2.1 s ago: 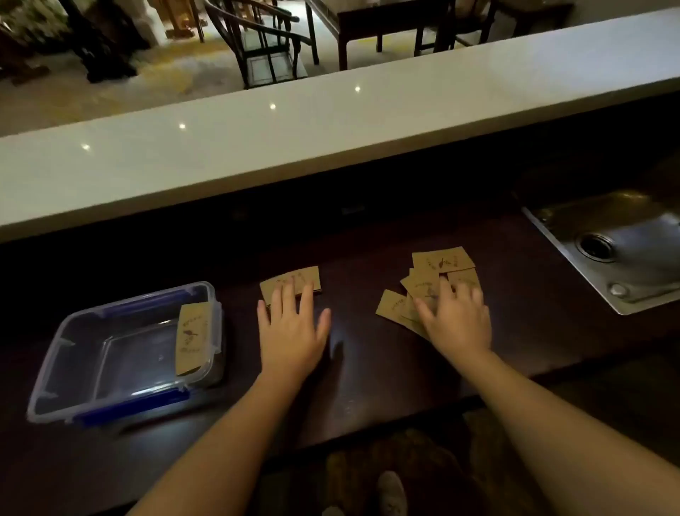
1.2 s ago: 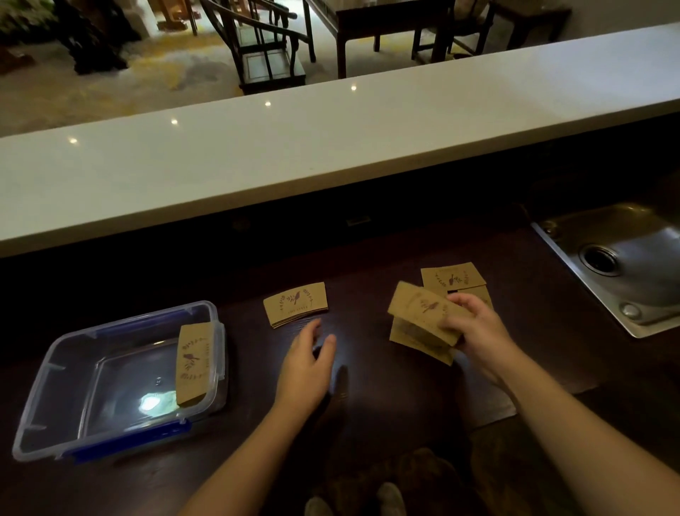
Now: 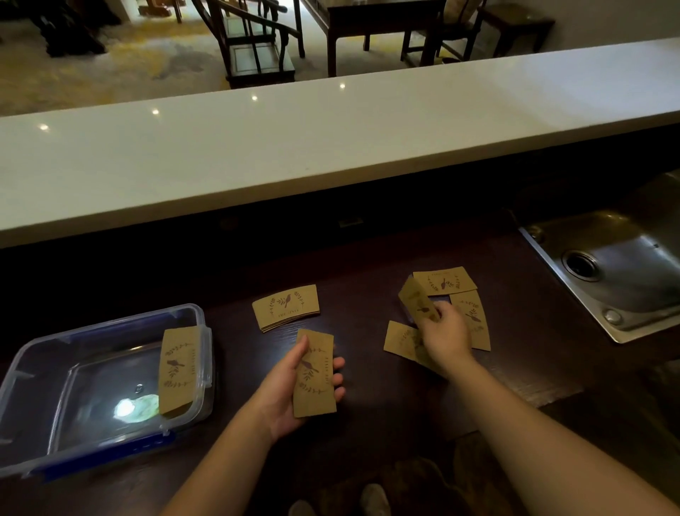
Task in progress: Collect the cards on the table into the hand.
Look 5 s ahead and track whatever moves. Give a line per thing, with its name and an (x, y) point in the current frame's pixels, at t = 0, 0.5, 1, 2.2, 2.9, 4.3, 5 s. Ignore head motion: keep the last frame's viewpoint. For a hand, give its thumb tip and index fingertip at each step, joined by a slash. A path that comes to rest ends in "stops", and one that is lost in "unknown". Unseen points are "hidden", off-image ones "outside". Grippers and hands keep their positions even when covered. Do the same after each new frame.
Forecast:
brown printed card: (420, 303) (355, 369) (317, 380) hidden hidden hidden hidden
brown printed card: (411, 345) (407, 342) (403, 340) (317, 376) (307, 375) hidden hidden
brown printed card: (472, 319) (472, 319) (472, 319) (472, 319) (474, 323) (287, 382) hidden
brown printed card: (445, 282) (445, 282) (445, 282) (445, 282) (445, 282) (436, 284) (301, 378)
left hand: (310, 337)/(340, 352) (308, 330)/(358, 359) (329, 362)/(356, 369) (312, 339)/(352, 362) (293, 332)/(341, 355) (268, 338)/(320, 357) (286, 341)/(334, 356)
right hand: (416, 313)/(417, 310) (368, 351)/(351, 332) (393, 330)/(401, 315) (345, 321)/(350, 296) (486, 330)/(483, 328) (436, 291)/(437, 265) (309, 365)/(314, 372)

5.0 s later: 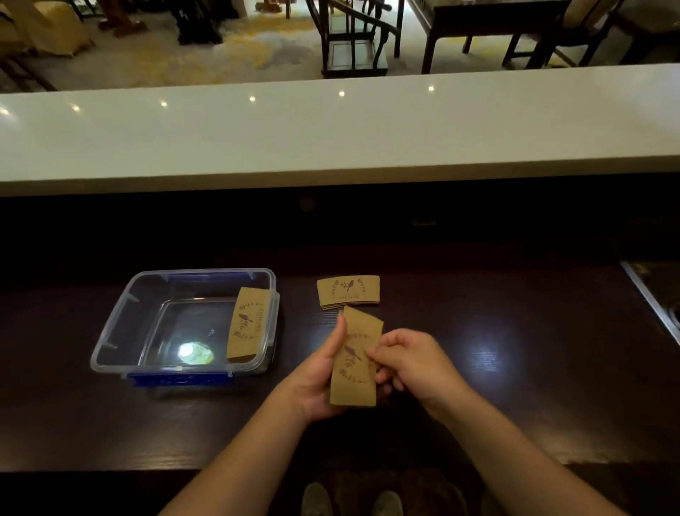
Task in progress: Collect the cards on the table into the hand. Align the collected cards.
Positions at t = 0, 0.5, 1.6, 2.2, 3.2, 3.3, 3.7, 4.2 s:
stack of brown printed cards: (348, 290) (348, 290) (353, 291) (362, 300) (384, 326) (379, 324) (360, 315) (354, 317)
left hand: (349, 319)/(391, 346) (371, 358)/(393, 363) (340, 311)/(338, 279) (354, 321)/(354, 264) (363, 338)/(360, 303) (362, 337)/(354, 294) (365, 315)/(351, 286) (364, 324)/(352, 289)
right hand: (366, 348)/(369, 356) (371, 340)/(360, 314) (368, 309)/(360, 265) (375, 323)/(373, 291) (397, 342)/(393, 310) (397, 340)/(395, 317) (368, 345)/(370, 315) (367, 328)/(351, 288)

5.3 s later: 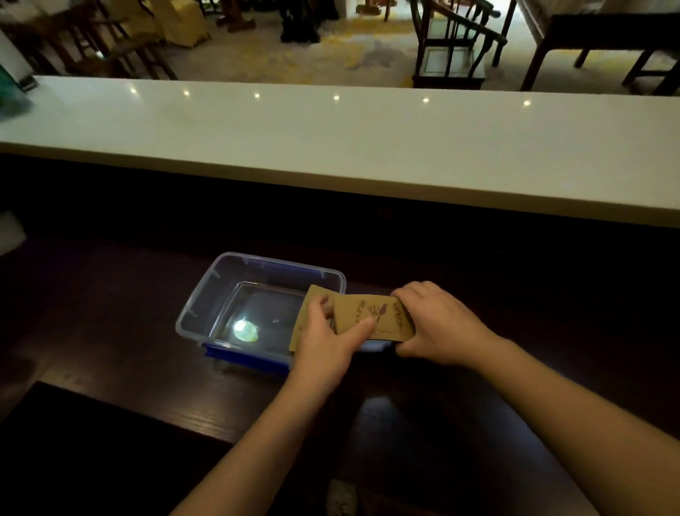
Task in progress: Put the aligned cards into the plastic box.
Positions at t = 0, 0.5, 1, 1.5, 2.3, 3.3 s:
stack of brown printed cards: (371, 317) (281, 302) (272, 310) (282, 315) (285, 319) (283, 331)
left hand: (373, 319)/(338, 295) (282, 323)/(264, 293) (283, 328)/(258, 317) (292, 330)/(279, 323) (287, 288)/(287, 281) (292, 308)/(302, 296)
right hand: (388, 346)/(387, 290) (296, 315)/(272, 273) (324, 257)/(328, 241) (335, 293)/(325, 300) (335, 298)/(325, 304) (335, 296)/(330, 303)

